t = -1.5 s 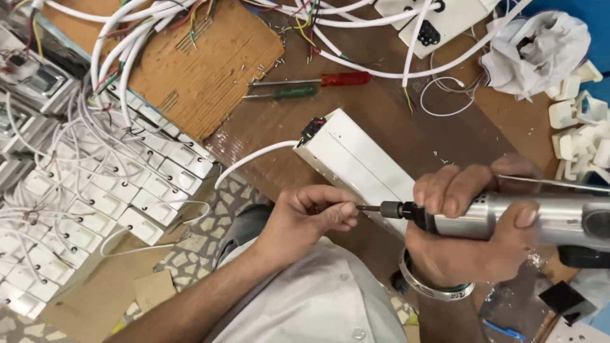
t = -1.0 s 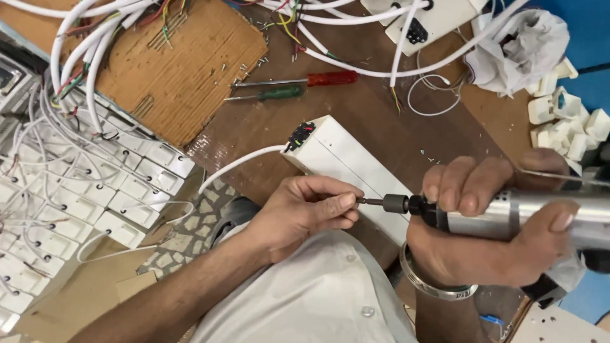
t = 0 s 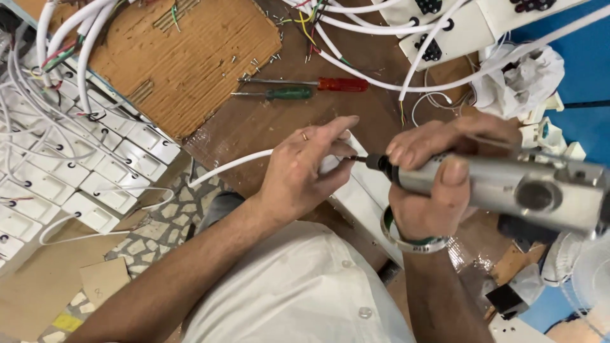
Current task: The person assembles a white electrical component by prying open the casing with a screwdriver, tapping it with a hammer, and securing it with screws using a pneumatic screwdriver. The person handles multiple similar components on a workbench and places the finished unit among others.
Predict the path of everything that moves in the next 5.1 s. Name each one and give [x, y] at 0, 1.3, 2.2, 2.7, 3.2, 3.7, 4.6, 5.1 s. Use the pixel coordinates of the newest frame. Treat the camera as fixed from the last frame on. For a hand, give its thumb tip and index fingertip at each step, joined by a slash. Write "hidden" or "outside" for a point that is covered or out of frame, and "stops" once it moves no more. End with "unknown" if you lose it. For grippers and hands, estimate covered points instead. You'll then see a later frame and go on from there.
white rectangular casing with cable: [364, 198] [341, 199] [344, 203] [383, 206] stops
silver pneumatic screwdriver: [491, 186] [442, 211] [455, 207] [533, 291] [472, 328] [490, 339] [550, 342] outside
small silver screw: [347, 157] hidden hidden [373, 151] stops
left hand: [347, 164]/[353, 120] [332, 139]/[340, 155] [330, 140]/[343, 149] [261, 90]/[269, 85] [416, 134]/[421, 128] [432, 170]/[433, 173] [486, 219]/[496, 222] [413, 277]/[421, 267]
right hand: [450, 158]/[469, 120] [390, 179]/[401, 159] [410, 173]/[416, 151] [563, 270]/[546, 280] [464, 311]/[460, 298] [483, 326]/[475, 308] [563, 339]/[549, 312] outside/[590, 320]

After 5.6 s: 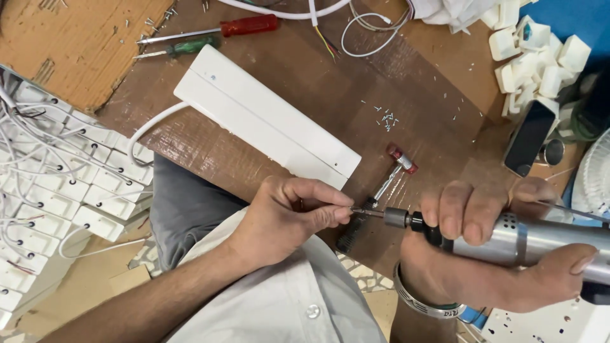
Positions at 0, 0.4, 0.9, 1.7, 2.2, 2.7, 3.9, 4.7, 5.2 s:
white rectangular casing with cable: [267, 118] [267, 118] [256, 131] [266, 129] [268, 126] [269, 124] [276, 185] [308, 147] [303, 143]
silver pneumatic screwdriver: [539, 244] [528, 234] [432, 175] [434, 189] [426, 191] [439, 177] [431, 215] stops
small silver screw: [356, 211] [352, 211] [324, 175] hidden hidden hidden hidden hidden hidden
left hand: [342, 219]/[350, 208] [340, 218]/[346, 215] [333, 183]/[335, 133] [330, 188]/[339, 156] [333, 187]/[336, 159] [333, 195]/[342, 153] [237, 161]/[222, 160] [270, 151]/[271, 68] [340, 203]/[377, 144]
right hand: [587, 271]/[531, 191] [564, 247]/[514, 185] [392, 180]/[386, 131] [379, 174]/[385, 152] [371, 175]/[380, 160] [398, 166]/[401, 133] [373, 185]/[345, 186] [349, 201]/[388, 159] [352, 209]/[396, 153]

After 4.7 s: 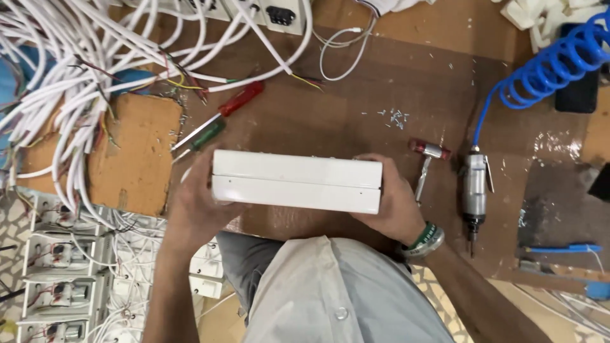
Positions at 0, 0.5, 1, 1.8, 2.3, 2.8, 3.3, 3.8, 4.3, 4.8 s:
white rectangular casing with cable: [296, 181] [286, 184] [284, 187] [264, 188] [272, 189] [270, 193] [258, 179] stops
silver pneumatic screwdriver: [475, 189] [475, 189] [475, 189] [475, 189] [475, 189] [475, 189] [475, 189] [475, 189] [447, 168] [494, 170]
left hand: [256, 204]/[224, 144] [334, 219]/[334, 157] [335, 218]/[332, 161] [325, 210]/[313, 158] [329, 213]/[317, 160] [327, 220]/[316, 164] [346, 240]/[350, 224] [329, 243]/[331, 235] [332, 224]/[338, 215] [333, 225]/[335, 209]
right hand: [348, 212]/[365, 159] [344, 220]/[357, 155] [345, 219]/[356, 161] [372, 200]/[380, 164] [400, 148]/[399, 139] [382, 128]/[389, 129] [350, 225]/[353, 220] [379, 194]/[389, 187] [447, 170]/[433, 164] [473, 167]/[466, 137]

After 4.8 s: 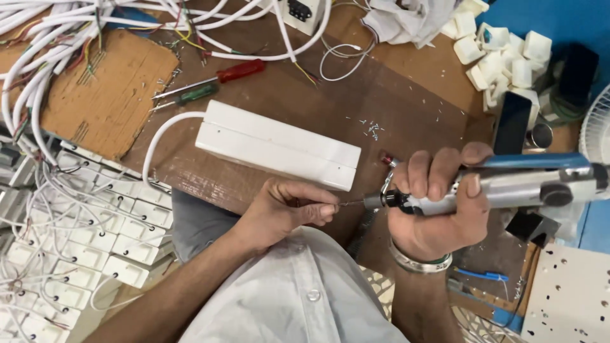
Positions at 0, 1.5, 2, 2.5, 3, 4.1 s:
white rectangular casing with cable: [278, 146] [268, 154] [267, 158] [275, 162] [276, 157] [280, 160]
silver pneumatic screwdriver: [491, 191] [436, 215] [419, 217] [395, 221] [403, 235] [394, 222]
left hand: [331, 213]/[335, 199] [334, 197]/[343, 161] [338, 186]/[344, 147] [340, 177]/[344, 156] [340, 174]/[341, 159] [344, 172]/[345, 157]
right hand: [476, 182]/[476, 156] [395, 195]/[414, 180] [382, 200]/[398, 178] [364, 210]/[379, 197] [401, 214]/[387, 230] [371, 216]/[389, 201]

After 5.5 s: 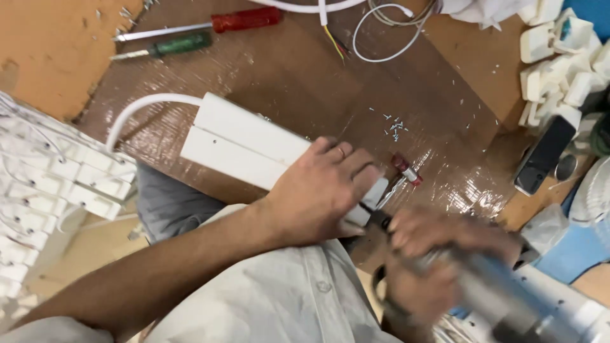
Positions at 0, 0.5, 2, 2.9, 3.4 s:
white rectangular casing with cable: [278, 160] [312, 187] stops
silver pneumatic screwdriver: [481, 286] [562, 330] [556, 309] [553, 335] outside
left hand: [363, 223]/[373, 174] [407, 330]/[436, 305] [415, 118]/[418, 116] [415, 145]/[394, 162] [281, 235]/[287, 229]
right hand: [452, 274]/[436, 250] [577, 314]/[560, 288] [556, 291]/[551, 271] [553, 322]/[552, 295] outside/[471, 329]

